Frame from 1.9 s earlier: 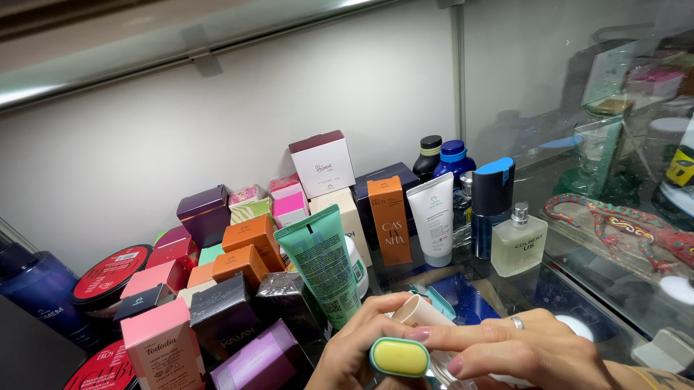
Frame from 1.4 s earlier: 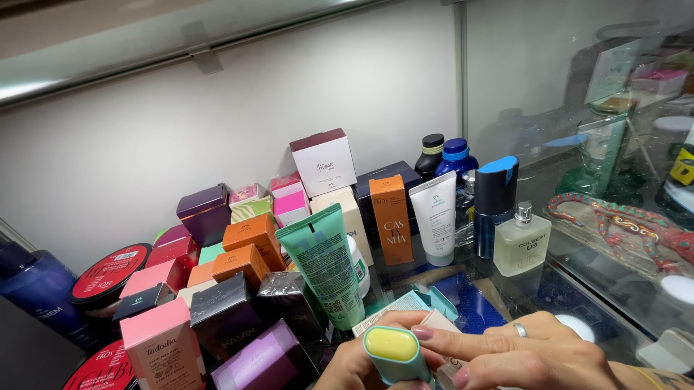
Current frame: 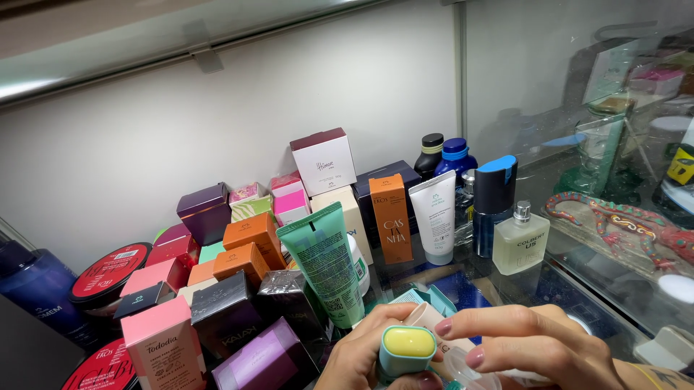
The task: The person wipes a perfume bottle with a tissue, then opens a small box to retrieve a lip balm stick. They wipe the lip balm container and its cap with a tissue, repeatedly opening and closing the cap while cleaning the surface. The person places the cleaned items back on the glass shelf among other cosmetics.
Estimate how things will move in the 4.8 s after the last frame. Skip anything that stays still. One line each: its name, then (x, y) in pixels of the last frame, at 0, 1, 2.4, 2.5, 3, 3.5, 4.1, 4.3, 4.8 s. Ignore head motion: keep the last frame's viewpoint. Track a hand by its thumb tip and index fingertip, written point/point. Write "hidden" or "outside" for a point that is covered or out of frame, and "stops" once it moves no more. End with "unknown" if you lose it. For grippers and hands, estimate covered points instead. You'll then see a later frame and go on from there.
teal lip balm stick: (406, 351) (400, 338) (404, 350) (403, 351) (391, 339) (394, 339) (396, 345) (411, 372) (417, 365)
beige outer cap: (432, 325) (439, 332) hidden hidden (433, 352) (437, 352) (436, 352) (409, 314) (410, 310)
clear plastic inner cap: (467, 368) (462, 267) (407, 325) (408, 331) (389, 327) (391, 329) (400, 338) (419, 373) (425, 365)
white tissue: (526, 380) (535, 340) (468, 356) (468, 358) (470, 371) (477, 370) (474, 365) (487, 364) (488, 360)
left hand: (436, 377)/(437, 347) (433, 360)/(428, 312) (432, 374)/(432, 317) (432, 373)/(432, 323) (420, 365)/(420, 310) (424, 366)/(427, 339) (425, 367)/(424, 313) (434, 380)/(437, 325) (435, 383)/(434, 320)
right hand: (490, 382)/(481, 361) (471, 256)/(428, 286) (414, 371)/(399, 338) (409, 372)/(403, 341) (427, 388)/(396, 322) outside/(388, 323) (428, 386)/(398, 325) (439, 383)/(412, 334) (439, 380)/(418, 333)

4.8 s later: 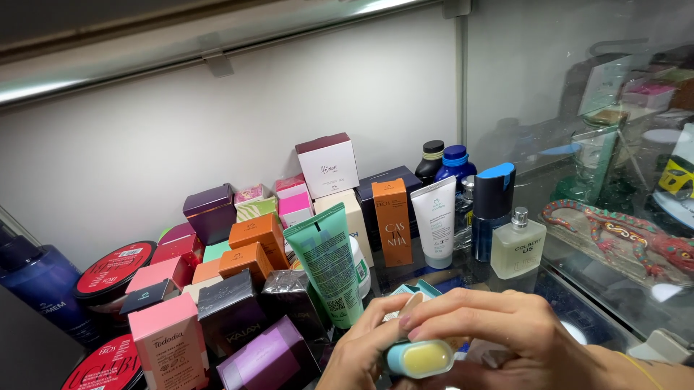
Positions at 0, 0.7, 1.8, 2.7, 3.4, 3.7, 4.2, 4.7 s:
teal lip balm stick: (420, 359) (478, 274) (439, 305) (428, 320) (429, 318) (421, 318) (419, 319) (434, 320)
beige outer cap: (412, 307) (407, 321) (382, 312) (380, 347) (384, 339) (383, 334) (383, 333) (390, 325)
clear plastic inner cap: (427, 359) (526, 264) (426, 302) hidden hidden hidden hidden hidden
white tissue: (488, 353) (514, 338) (480, 334) (465, 336) (471, 328) (458, 347) (454, 352) (470, 346)
left hand: (437, 376)/(435, 317) (412, 344)/(376, 322) (399, 328)/(372, 287) (407, 345)/(406, 320) (426, 353)/(397, 296) (421, 344)/(392, 288) (421, 341)/(396, 294) (424, 345)/(384, 293)
right hand: (441, 373)/(421, 328) (505, 291)/(509, 252) (444, 324)/(422, 269) (429, 347)/(419, 271) (438, 338)/(430, 273) (439, 336)/(414, 292) (435, 337)/(411, 288) (426, 345)/(415, 302)

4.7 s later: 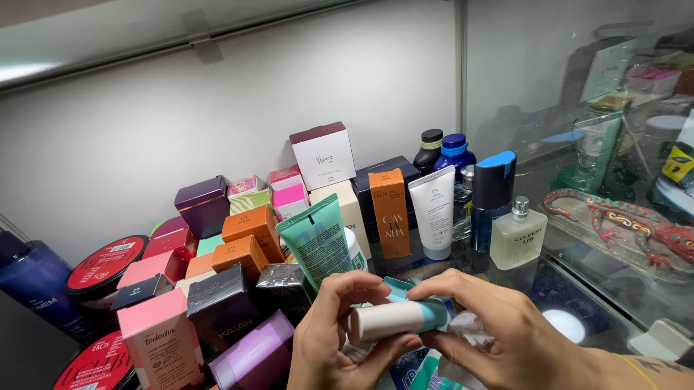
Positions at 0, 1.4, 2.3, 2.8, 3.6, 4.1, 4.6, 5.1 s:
teal lip balm stick: (432, 315) (429, 278) (392, 313) (397, 288) (407, 299) (397, 284) (395, 281) (416, 297)
beige outer cap: (386, 321) (470, 244) (436, 297) (502, 241) (483, 304) (488, 293) (469, 299) (469, 299)
clear plastic inner cap: hidden hidden hidden (433, 273) (449, 289) (451, 276) hidden hidden
white tissue: (468, 341) (514, 331) (484, 350) (538, 321) (522, 365) (526, 366) (508, 360) (504, 351)
small open teal box: (397, 290) (415, 326) (408, 347) stops
left hand: (422, 341)/(380, 288) (411, 358)/(414, 293) (407, 322)/(396, 303) (385, 306)/(372, 284) (391, 314)/(385, 290) (380, 307)/(372, 281) (380, 303)/(376, 285) (399, 325)/(394, 275)
right hand: (424, 341)/(413, 297) (455, 276)/(444, 248) (436, 313)/(422, 298) (493, 246)/(477, 230) (454, 300)/(439, 290) (457, 294)/(449, 279) (428, 310)/(422, 243) (425, 317)/(412, 294)

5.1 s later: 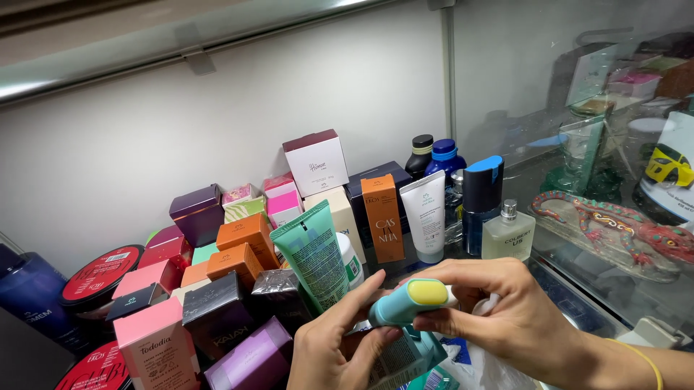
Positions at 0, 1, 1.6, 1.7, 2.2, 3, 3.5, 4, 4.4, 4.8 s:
teal lip balm stick: (408, 301) (410, 315) (406, 319) (410, 309) (408, 308) (407, 307) (410, 301) (412, 298) (409, 298) (407, 305)
white tissue: (493, 352) (486, 334) (484, 333) (484, 326) (485, 327) (482, 336) (483, 340) (482, 339) (481, 340) (480, 345)
left hand: (393, 329)/(386, 279) (420, 340)/(392, 317) (431, 346)/(392, 318) (424, 345)/(406, 287) (422, 339)/(403, 298) (425, 341)/(404, 316) (416, 339)/(409, 308) (418, 333)/(412, 300) (418, 333)/(403, 295) (432, 344)/(398, 319)
right hand: (416, 321)/(403, 298) (418, 333)/(408, 310) (418, 333)/(408, 308) (417, 327)/(407, 297) (419, 326)/(407, 301) (416, 322)/(410, 308) (420, 315)/(420, 307) (420, 313)/(427, 309) (418, 315)/(419, 304) (416, 320)/(429, 314)

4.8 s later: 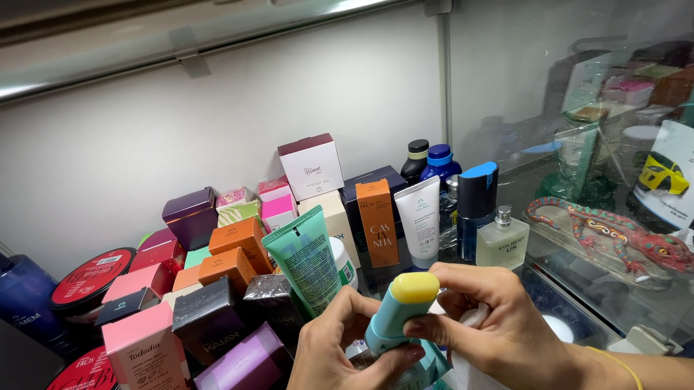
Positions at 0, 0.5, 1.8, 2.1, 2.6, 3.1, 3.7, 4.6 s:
teal lip balm stick: (400, 311) (410, 317) (409, 348) (407, 325) (409, 322) (404, 329) (404, 328) (408, 305)
white tissue: (473, 352) (474, 352) (478, 340) (484, 326) (481, 326) (497, 345) (499, 344) (477, 352)
left hand: (425, 350)/(391, 325) (384, 324)/(383, 290) (395, 341)/(404, 308) (426, 365)/(409, 328) (424, 362)/(410, 331) (412, 372)/(419, 332) (413, 372)/(420, 333) (407, 343)/(394, 315)
right hand: (409, 326)/(422, 320) (425, 324)/(398, 301) (427, 348)/(405, 321) (423, 337)/(411, 287) (425, 334)/(424, 289) (430, 366)/(433, 298) (432, 366)/(434, 294) (411, 328)/(410, 307)

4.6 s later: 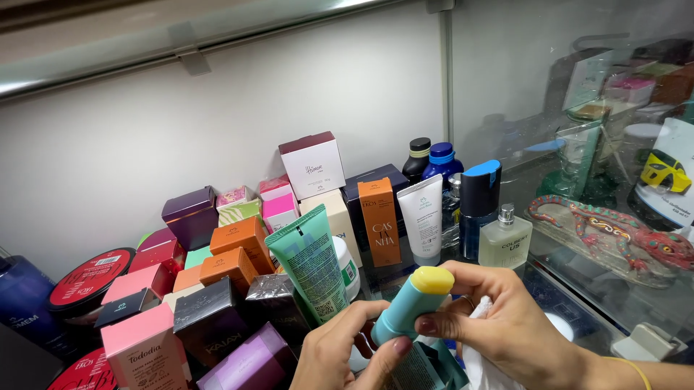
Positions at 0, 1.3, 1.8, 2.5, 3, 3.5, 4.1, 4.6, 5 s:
teal lip balm stick: (412, 304) (410, 304) (408, 301) (403, 310) stops
white tissue: (483, 352) (476, 354) (471, 355) stops
left hand: (412, 344)/(397, 315) (406, 337)/(392, 314) (408, 341)/(394, 305) (406, 343)/(382, 319) (403, 340)/(388, 314) (400, 334)/(392, 308) (407, 340)/(380, 307) (410, 343)/(381, 315) (406, 341)/(390, 317)

